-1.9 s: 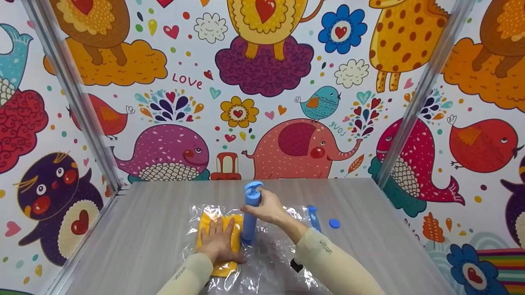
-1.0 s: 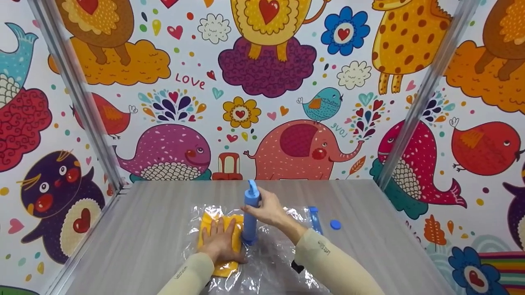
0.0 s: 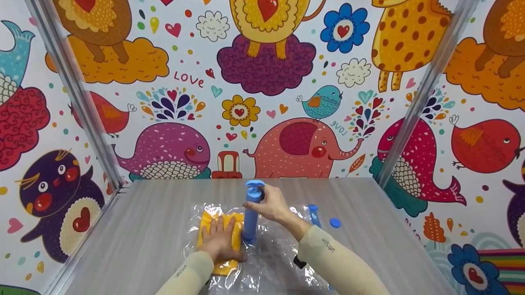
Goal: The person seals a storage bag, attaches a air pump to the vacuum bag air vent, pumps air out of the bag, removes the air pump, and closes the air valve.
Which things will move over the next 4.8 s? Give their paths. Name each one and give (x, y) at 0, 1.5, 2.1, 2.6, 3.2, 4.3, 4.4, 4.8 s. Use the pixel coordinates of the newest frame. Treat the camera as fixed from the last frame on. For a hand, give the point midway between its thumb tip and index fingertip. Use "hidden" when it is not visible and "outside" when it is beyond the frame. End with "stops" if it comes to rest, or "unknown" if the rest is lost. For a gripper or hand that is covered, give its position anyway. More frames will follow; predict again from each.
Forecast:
left hand: (239, 241) (241, 237) (254, 217) (254, 216) (255, 216) (257, 217) (257, 217) (251, 222)

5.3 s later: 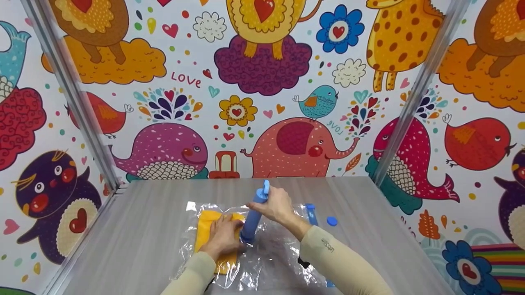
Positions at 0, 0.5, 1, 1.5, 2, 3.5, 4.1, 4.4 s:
left hand: (244, 239) (252, 219) (253, 216) (249, 232) (245, 240) stops
right hand: (254, 205) (249, 201) (247, 201) stops

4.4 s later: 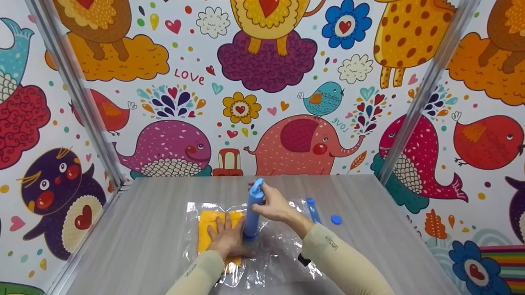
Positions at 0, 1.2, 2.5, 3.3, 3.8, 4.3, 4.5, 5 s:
left hand: (249, 238) (255, 214) stops
right hand: (249, 198) (249, 203) (249, 182) (255, 150) (255, 148) (255, 163) (251, 176) (250, 194)

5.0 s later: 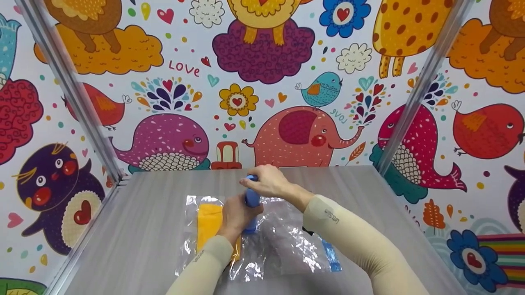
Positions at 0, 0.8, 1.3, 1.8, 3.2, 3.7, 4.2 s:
right hand: (248, 187) (249, 181) (251, 151) (248, 142) (247, 162) (246, 181) (245, 189)

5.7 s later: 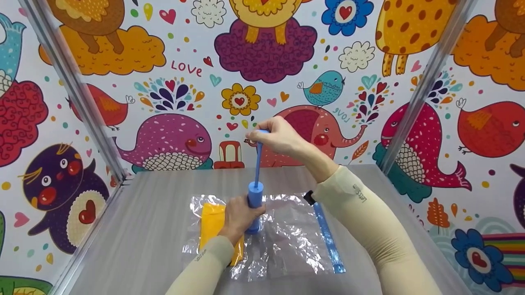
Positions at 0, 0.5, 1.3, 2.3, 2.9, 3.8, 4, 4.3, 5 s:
right hand: (255, 144) (258, 141) (254, 168) (253, 185) (258, 146) (260, 143) (258, 148) (251, 162) (253, 191)

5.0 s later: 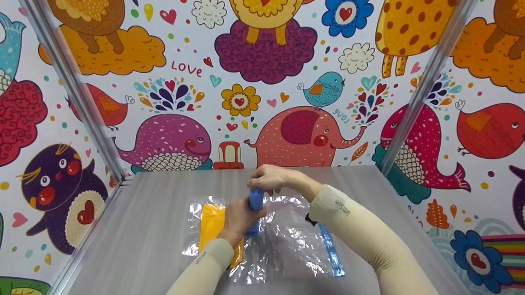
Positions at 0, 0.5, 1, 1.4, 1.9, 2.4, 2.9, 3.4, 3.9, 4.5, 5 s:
right hand: (252, 191) (249, 191) (252, 162) (256, 143) (258, 143) (256, 146) (254, 157) (254, 172) (252, 185) (253, 176) (264, 140)

